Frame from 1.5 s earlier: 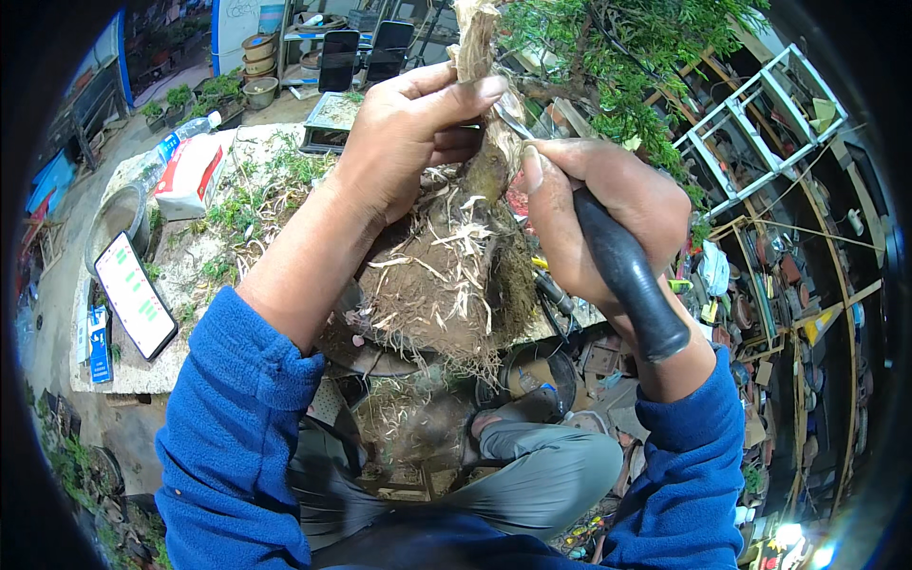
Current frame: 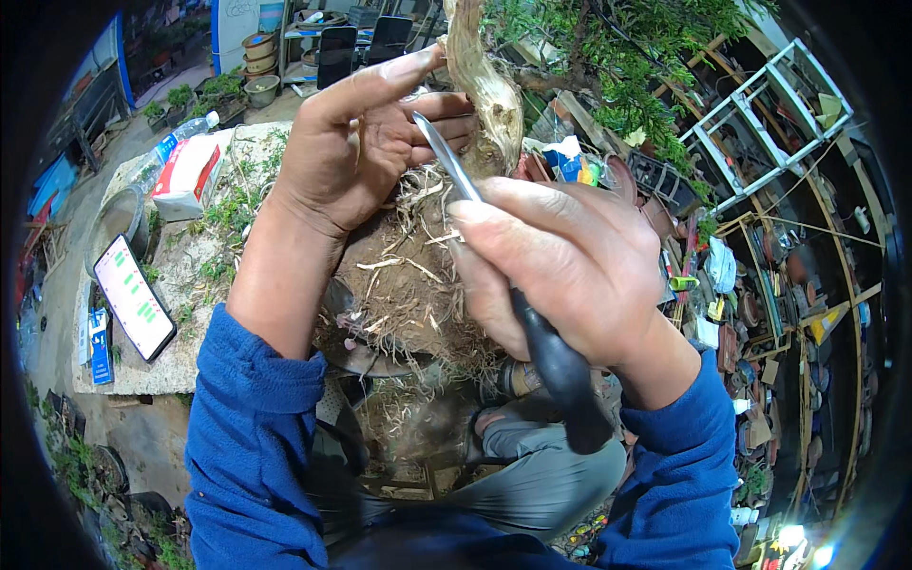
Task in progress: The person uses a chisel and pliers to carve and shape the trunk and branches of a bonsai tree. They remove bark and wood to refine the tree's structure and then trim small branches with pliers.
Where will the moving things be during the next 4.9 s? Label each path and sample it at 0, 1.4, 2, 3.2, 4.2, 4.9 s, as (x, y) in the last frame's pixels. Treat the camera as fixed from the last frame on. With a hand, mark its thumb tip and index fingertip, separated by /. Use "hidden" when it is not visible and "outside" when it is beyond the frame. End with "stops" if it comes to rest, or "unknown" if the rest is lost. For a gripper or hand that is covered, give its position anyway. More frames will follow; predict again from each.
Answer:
bonsai tree with root ball: (484, 164) (479, 184) (475, 170) (469, 173) (404, 158) (409, 140)
black-handled carving chisel: (530, 313) (602, 257) (562, 264) (573, 358) (586, 414) (592, 239)
round dark turntable: (373, 356) (373, 356) (373, 356) hidden (363, 350) (449, 350)
left hand: (398, 60)/(457, 52) (523, 123)/(502, 85) (499, 91)/(491, 68) (436, 90)/(413, 102) (279, 157)/(290, 147) (321, 282)/(298, 235)
right hand: (484, 234)/(477, 200) (526, 173)/(537, 159) (503, 180)/(516, 168) (548, 340)/(562, 324) (544, 410)/(555, 376) (557, 196)/(556, 175)

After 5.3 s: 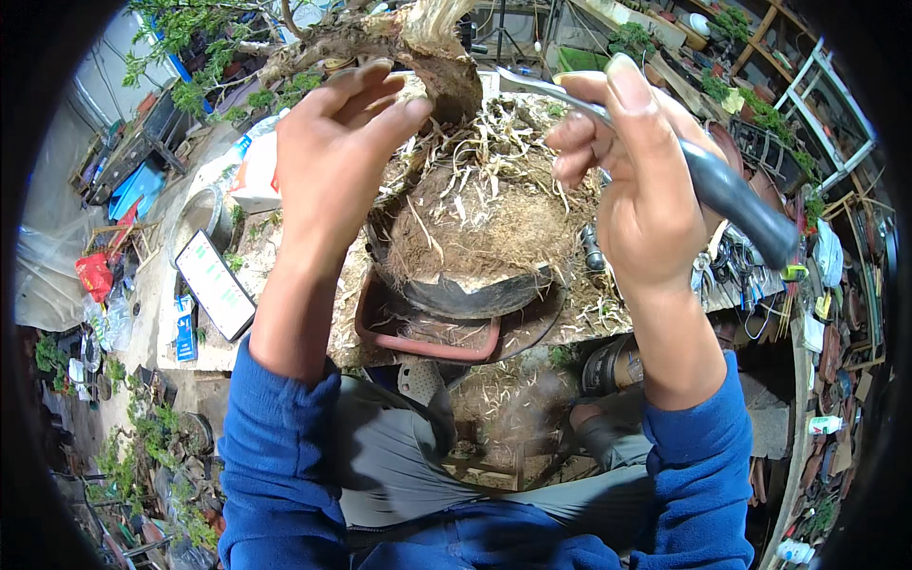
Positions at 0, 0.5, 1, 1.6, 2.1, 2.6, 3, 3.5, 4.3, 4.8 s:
bonsai tree with root ball: (453, 107) (454, 122) (447, 103) (412, 77) (398, 94) (374, 88) (368, 93) (367, 109) (370, 109) (367, 84)
black-handled carving chisel: (684, 160) (703, 112) (688, 259) (710, 196) (682, 230) (631, 110) (620, 126) (502, 220) (607, 287) (583, 408)
reddish-brown rectangular pot: (428, 331) (412, 335) (443, 355) (448, 359) (473, 365) (475, 360) (468, 353) (446, 368) (478, 372) (487, 365)
round dark turntable: (520, 331) (500, 336) (436, 339) (370, 341) (404, 364) (396, 355) (392, 355) (395, 359) (405, 368) (411, 366)
left hand: (415, 102)/(394, 84) (459, 89)/(459, 69) (438, 102)/(439, 101) (456, 97)/(458, 62) (469, 100)/(433, 53) (476, 121)/(429, 32) (475, 108)/(430, 36) (460, 128)/(420, 48) (461, 122)/(431, 46) (452, 103)/(453, 67)
right hand: (640, 79)/(566, 88) (663, 66)/(582, 33) (629, 196)/(638, 165) (653, 127)/(602, 92) (730, 199)/(625, 143) (658, 77)/(574, 69) (647, 82)/(582, 68) (463, 247)/(475, 181) (576, 322)/(591, 216) (521, 436)/(530, 360)

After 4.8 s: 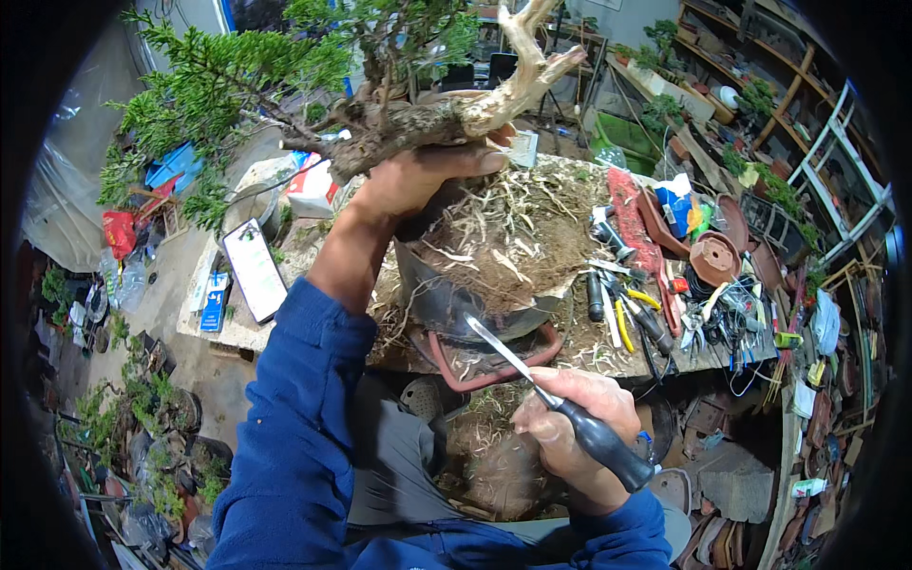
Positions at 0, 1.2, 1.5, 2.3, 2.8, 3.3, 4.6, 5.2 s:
bonsai tree with root ball: (435, 131) (458, 147) (457, 158) (465, 160) (461, 160) (460, 119) (545, 178) (586, 214)
black-handled carving chisel: (567, 409) (719, 286) (703, 281) (663, 265) (684, 250) (689, 342) (741, 328) (746, 337)
reddish-brown rectangular pot: (496, 363) (507, 368) (515, 366) (520, 370) (519, 368) (477, 357) (441, 346) (406, 281)
round dark turntable: (435, 356) hidden hidden (451, 363) (446, 363) (544, 349) (505, 359) (463, 355)
left hand: (498, 160)/(502, 130) (447, 169)/(470, 148) (424, 176)/(461, 147) (500, 171)/(487, 148) (512, 173)/(485, 142) (517, 150)/(519, 144) (474, 258)/(488, 220) (333, 210)/(347, 196)
right hand: (514, 425)/(530, 367) (674, 295)/(683, 195) (615, 205)/(652, 139) (597, 172)/(593, 135) (599, 190)/(615, 167) (655, 328)/(648, 279) (729, 300)/(715, 286) (735, 315)/(715, 308)

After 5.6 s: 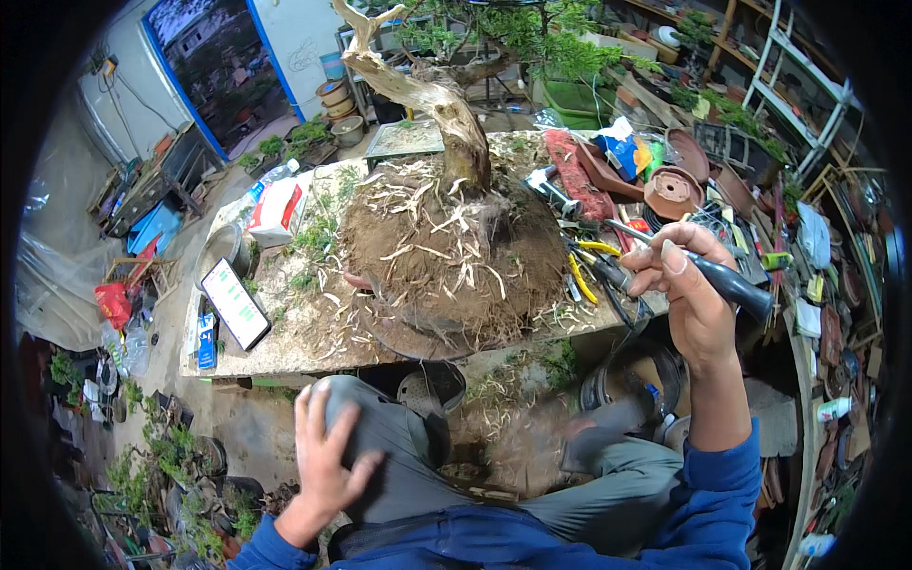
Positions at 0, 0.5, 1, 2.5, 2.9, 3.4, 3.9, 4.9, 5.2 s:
black-handled carving chisel: (698, 266) (742, 417) (625, 243) (568, 230) (568, 230) (568, 230) (574, 233) (593, 217) (593, 217)
left hand: (371, 447)/(356, 408) (467, 316)/(468, 273) (463, 323)/(466, 306) (285, 424)/(278, 398) (275, 416)/(277, 394) (284, 406)/(294, 388) stops
right hand: (668, 250)/(649, 243) (728, 383)/(714, 370) (626, 266)/(632, 245) (596, 260)/(593, 234) (600, 406)/(619, 386) (636, 295)/(642, 276) (618, 246)/(612, 243) (627, 246)/(623, 233) (594, 266)/(597, 249)

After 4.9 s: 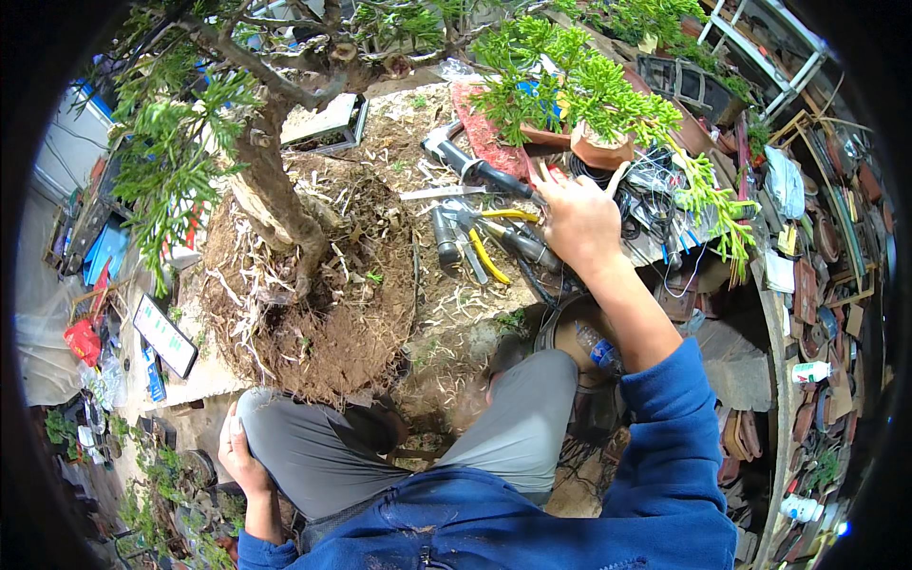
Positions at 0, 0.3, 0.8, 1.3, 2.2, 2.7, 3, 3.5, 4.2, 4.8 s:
bonsai tree with root ball: (285, 214) (285, 214) (285, 214) (285, 214) (285, 214) (285, 214) (285, 214) (285, 214) (258, 190) (206, 130)
hooked carving tool with brass ferrule: (443, 234) (443, 234) (443, 234) (443, 234) (442, 239) (500, 315) (527, 372) (566, 460) (514, 373) (219, 181)
left hand: (233, 425)/(235, 406) (229, 423)/(236, 404) (227, 427)/(235, 403) (228, 426)/(237, 404) (232, 423)/(237, 403) (230, 422)/(235, 404) (239, 420)/(239, 403) (222, 371)/(206, 345) (227, 121)/(227, 55) (219, 130)/(210, 79)
right hand: (552, 204)/(546, 190) (510, 234)/(513, 214) (519, 252)/(515, 230) (518, 246)/(514, 224) (442, 273)/(457, 263) (520, 346)/(515, 326) (556, 411)/(559, 369) (562, 458)/(558, 467) (511, 395)/(512, 344) (253, 220)/(243, 125)

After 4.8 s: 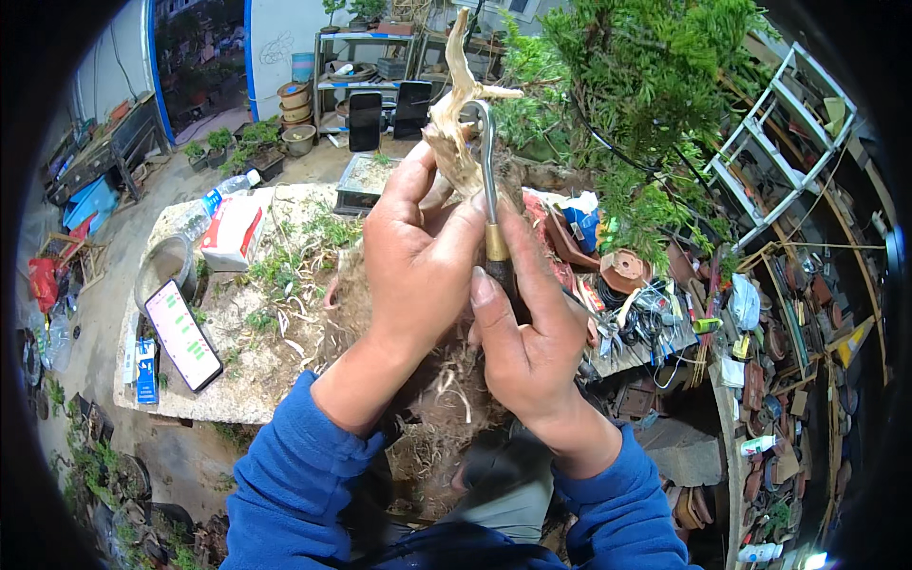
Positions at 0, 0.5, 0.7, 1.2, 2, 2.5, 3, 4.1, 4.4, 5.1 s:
bonsai tree with root ball: (463, 178) (477, 184) (469, 170) (464, 157) (458, 162) (482, 180) (488, 193) (490, 195) (491, 191) (497, 216)
hooked carving tool with brass ferrule: (494, 239) (507, 202) (512, 184) (499, 173) (482, 146) (507, 167) (518, 212) (511, 175) (510, 171) (524, 176)
left hand: (484, 190)/(464, 128) (490, 98)/(436, 47) (477, 68)/(461, 44) (470, 52)/(456, 1) (463, 50)/(459, 48) (467, 49)/(452, 12) (476, 90)/(464, 56) (468, 96)/(434, 46) (474, 75)/(430, 22) (453, 70)/(456, 56)
right hand: (480, 278)/(508, 202) (488, 234)/(511, 170) (491, 217)/(510, 154) (475, 207)/(500, 136) (472, 211)/(489, 143) (510, 229)/(522, 156) (512, 263)/(532, 192) (509, 222)/(519, 158) (509, 212)/(519, 145) (552, 243)/(543, 166)

